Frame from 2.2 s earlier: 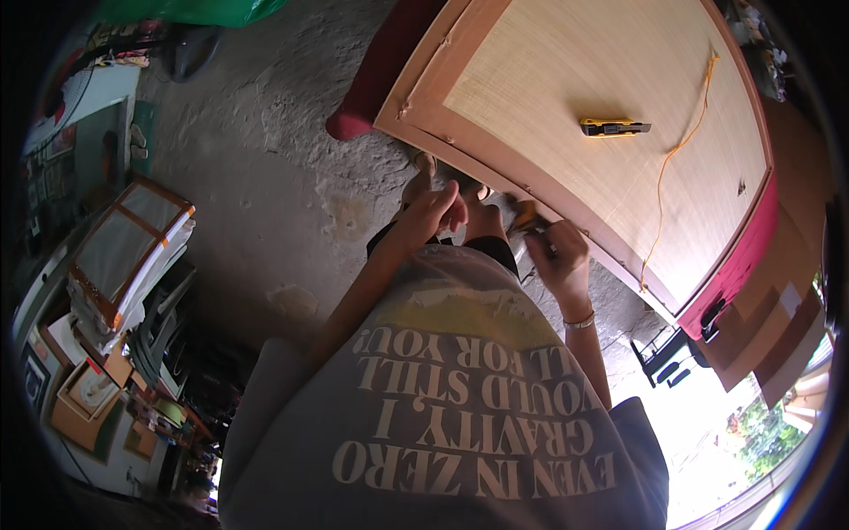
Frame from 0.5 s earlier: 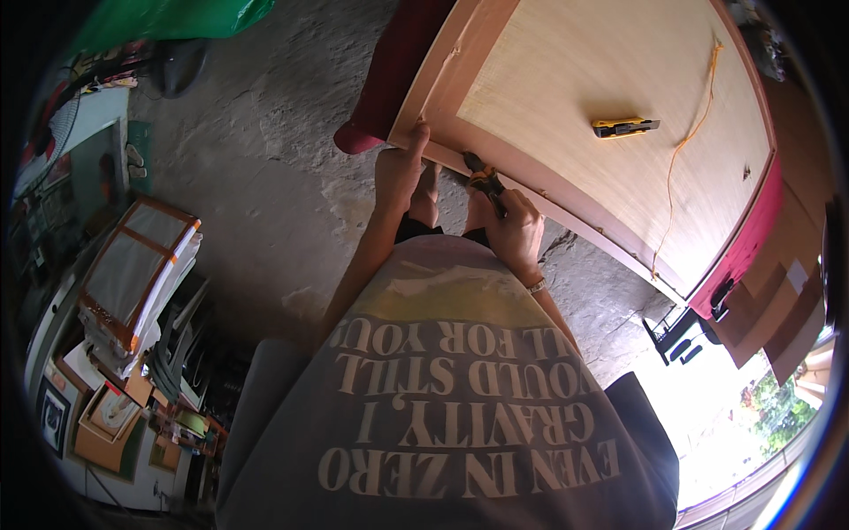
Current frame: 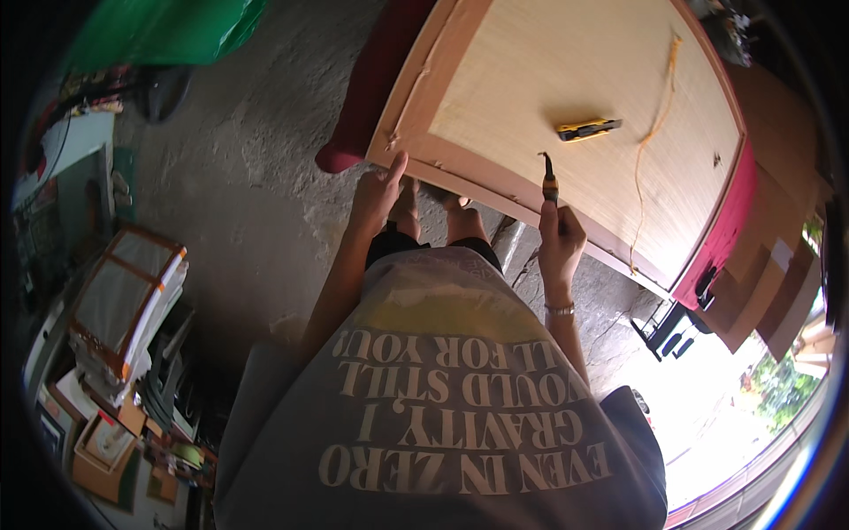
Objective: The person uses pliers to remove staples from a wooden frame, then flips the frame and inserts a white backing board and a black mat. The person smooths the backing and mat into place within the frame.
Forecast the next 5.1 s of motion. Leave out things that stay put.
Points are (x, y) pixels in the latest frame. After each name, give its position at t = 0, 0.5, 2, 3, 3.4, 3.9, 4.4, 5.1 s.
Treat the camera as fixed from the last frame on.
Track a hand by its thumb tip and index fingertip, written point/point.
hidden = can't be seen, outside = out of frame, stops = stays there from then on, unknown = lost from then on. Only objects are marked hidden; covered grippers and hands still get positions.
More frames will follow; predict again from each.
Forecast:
orange and black pliers: (549, 183) (559, 265) (683, 212) stops
bunch of small rusty staples: (716, 159) (716, 159) (711, 156) (720, 172) (705, 159) (642, 244) hidden hidden
left hand: (404, 151)/(401, 190) (535, 224)/(504, 234) (638, 195)/(634, 226) (658, 199)/(650, 221) (611, 216)/(608, 246) (632, 209)/(634, 236) (659, 270)/(654, 284) (663, 359)/(653, 364)
right hand: (548, 204)/(550, 232) (534, 281)/(552, 282) (703, 156)/(703, 149) (698, 194)/(701, 188) (700, 157)/(699, 152) (696, 191)/(697, 185) (654, 304)/(665, 296) (645, 371)/(648, 361)

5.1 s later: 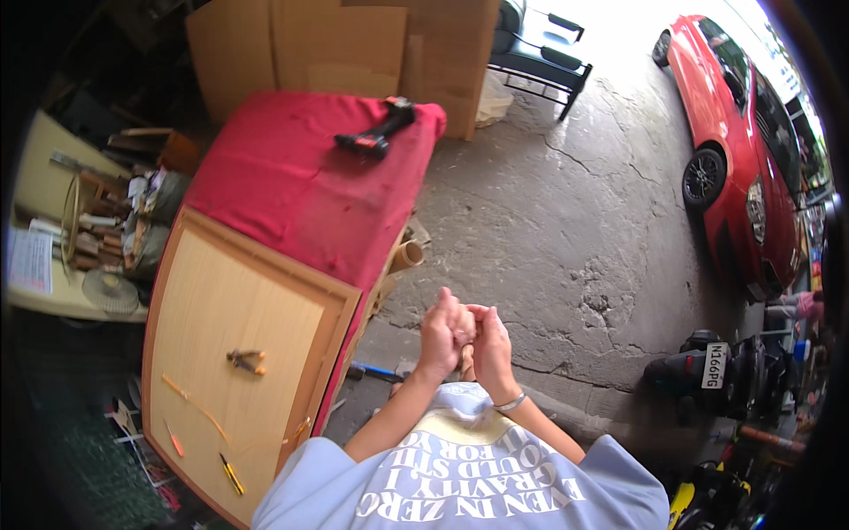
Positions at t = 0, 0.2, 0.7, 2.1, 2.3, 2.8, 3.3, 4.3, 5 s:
bunch of small rusty staples: hidden hidden hidden (538, 16) (532, 13) (466, 16) (397, 30) (192, 138) hidden
left hand: (442, 291)/(449, 325) (555, 251)/(552, 275) (577, 118)/(583, 111) (536, 13)/(536, 9) (529, 13)/(529, 8) (493, 2)/(491, 1) (372, 13)/(371, 14) (265, 114)/(250, 139) (265, 110)/(252, 136)
right hand: (488, 310)/(466, 310) (556, 253)/(525, 249) (581, 135)/(567, 121) (533, 20)/(527, 16) (526, 17)/(519, 14) (481, 9)/(481, 7) (388, 39)/(398, 37) (186, 140)/(186, 143) (158, 172)/(159, 176)

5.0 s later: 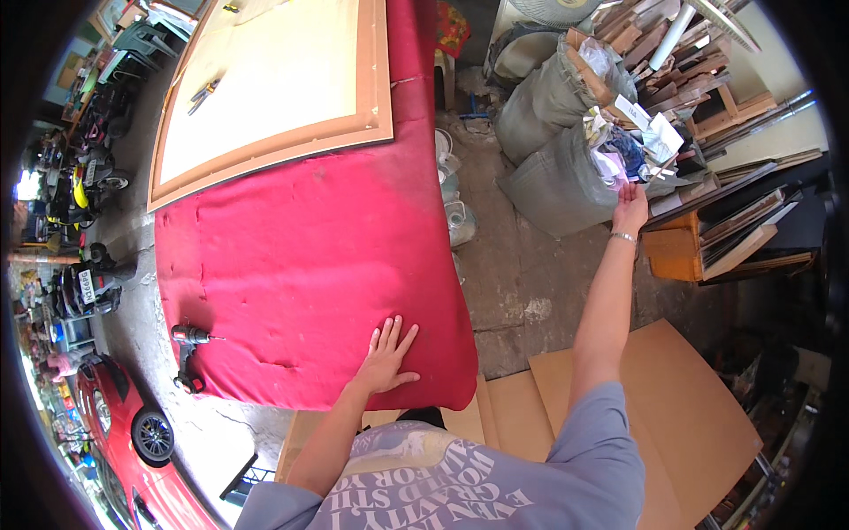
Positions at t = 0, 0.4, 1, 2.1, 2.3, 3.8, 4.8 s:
orange and black pliers: (203, 94) (203, 94) (203, 94) (203, 94) (203, 94) (238, 91) (184, 257)
orange cord: (267, 10) (267, 10) (267, 10) (267, 10) (267, 10) (267, 10) (209, 28)
black cordless drill: (187, 354) (187, 354) (188, 344) (241, 355) (230, 344) stops
left hand: (419, 378)/(414, 326) (426, 368)/(430, 320) (209, 352)/(198, 345) (196, 358)/(199, 348) (159, 360)/(162, 355) (142, 200)/(144, 203) (216, 19)/(220, 24)
right hand: (639, 186)/(634, 182) (540, 274)/(529, 281) (245, 330)/(239, 304) (241, 313)/(244, 299) (199, 331)/(203, 320) (244, 96)/(264, 102) (252, 322)/(245, 356)

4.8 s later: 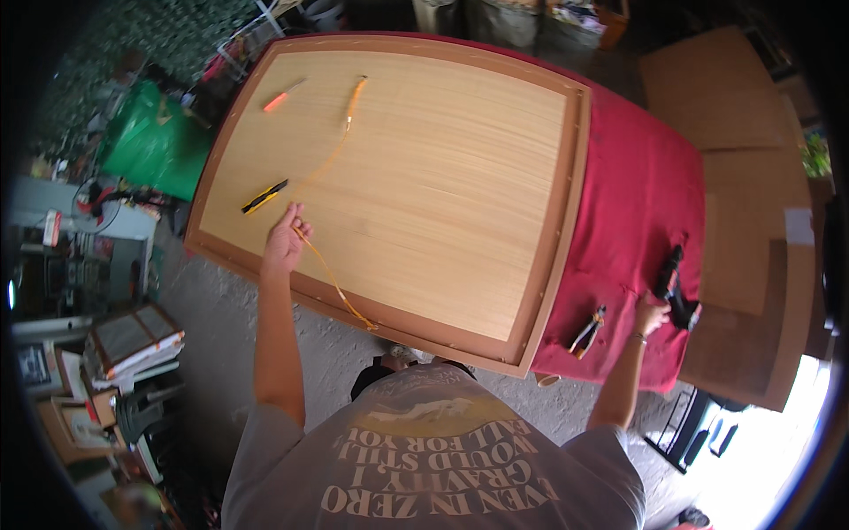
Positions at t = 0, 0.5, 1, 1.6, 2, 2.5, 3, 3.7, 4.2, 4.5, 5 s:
yellow utility knife: (265, 197) (265, 197) (265, 197) (265, 197) (270, 208) (256, 220) (387, 254) (643, 351) (614, 352) stops
orange-handled screwdriver: (280, 98) (280, 98) (280, 98) (280, 98) (287, 97) (434, 196) (610, 320) (599, 328) stops
orange cord: (296, 219) (232, 415) (273, 410) (309, 393) (345, 374) (399, 345) stops
black cordless drill: (673, 289) (678, 284) (643, 311) (652, 317) stops
plywood backing board: (398, 185) (398, 185) (398, 185) (398, 185) (398, 185) (398, 185) (398, 185) (398, 185) (360, 186) (344, 187) (330, 177)
large wooden picture frame: (398, 185) (398, 185) (398, 185) (398, 185) (398, 185) (398, 185) (398, 185) (398, 185) (360, 186) (331, 188) (314, 179)
left hand: (286, 207)/(296, 210) (194, 411)/(203, 413) (244, 415)/(251, 413) (268, 226)/(249, 208) (275, 225)/(269, 215) (258, 222)/(262, 221) (382, 264)/(389, 250) (367, 280)/(370, 281) (210, 255)/(206, 257) (221, 237)/(209, 235) (223, 236)/(212, 236)
right hand: (643, 289)/(664, 304) (663, 276)/(686, 285) (632, 303)/(651, 312) (429, 157)/(435, 142) (280, 108)/(287, 93) (429, 207)/(440, 194) (601, 327)/(614, 331) (637, 340)/(643, 341) (571, 295)/(581, 293) (456, 301)/(462, 296) (352, 274)/(356, 271)

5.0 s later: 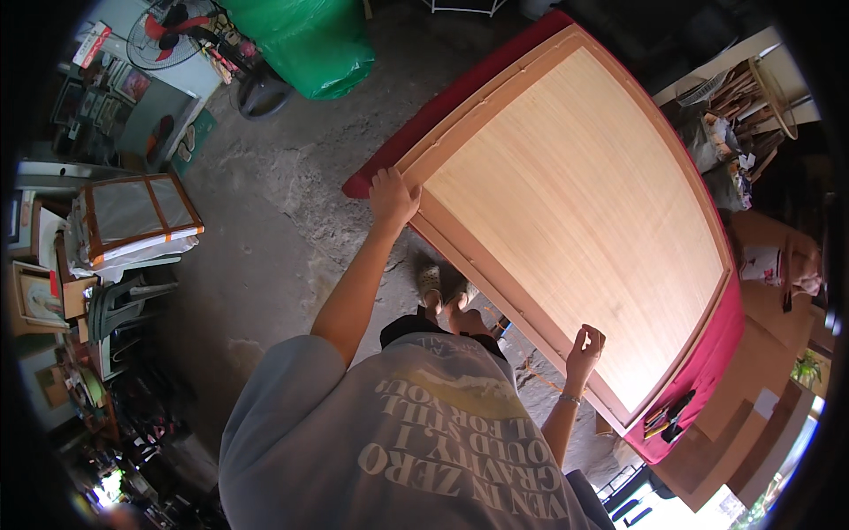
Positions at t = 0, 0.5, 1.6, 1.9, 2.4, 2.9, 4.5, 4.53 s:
plywood backing board: (584, 219) (587, 211) (585, 227) (587, 226) (585, 229) (586, 229) (701, 122) (703, 118)
left hand: (416, 188)/(396, 178) (406, 179)/(386, 178) (394, 162)/(390, 172) (393, 161)/(389, 171) (389, 158)/(384, 166) (384, 155)/(376, 164) outside outside
right hand: (583, 330)/(584, 328) (538, 280)/(539, 276) (529, 317)/(519, 318) (527, 316)/(517, 317) (526, 315)/(516, 316) (523, 313)/(514, 314) (749, 314)/(735, 294) (752, 310)/(739, 291)

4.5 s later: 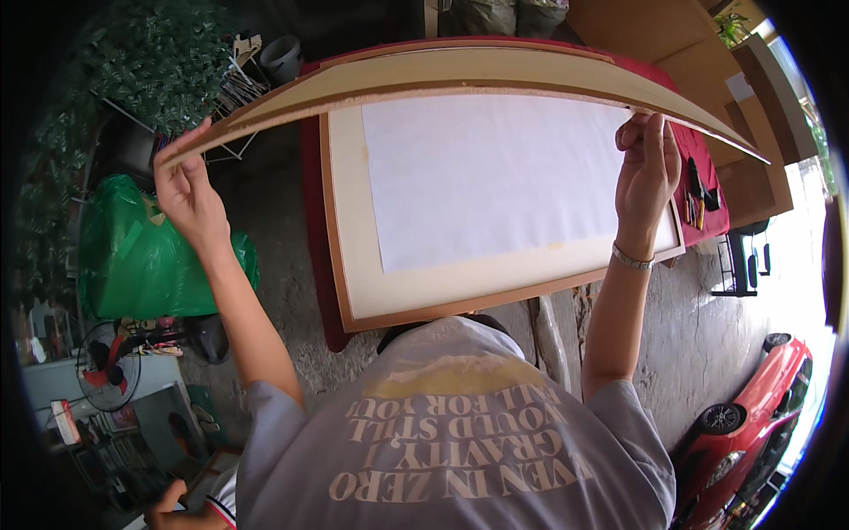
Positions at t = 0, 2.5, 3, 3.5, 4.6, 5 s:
plywood backing board: (464, 73) (655, 96) (757, 277) (756, 424) (715, 413) (741, 368)
left hand: (189, 151)/(193, 131) (437, 62)/(381, 48) (661, 51)/(647, 32) unknown

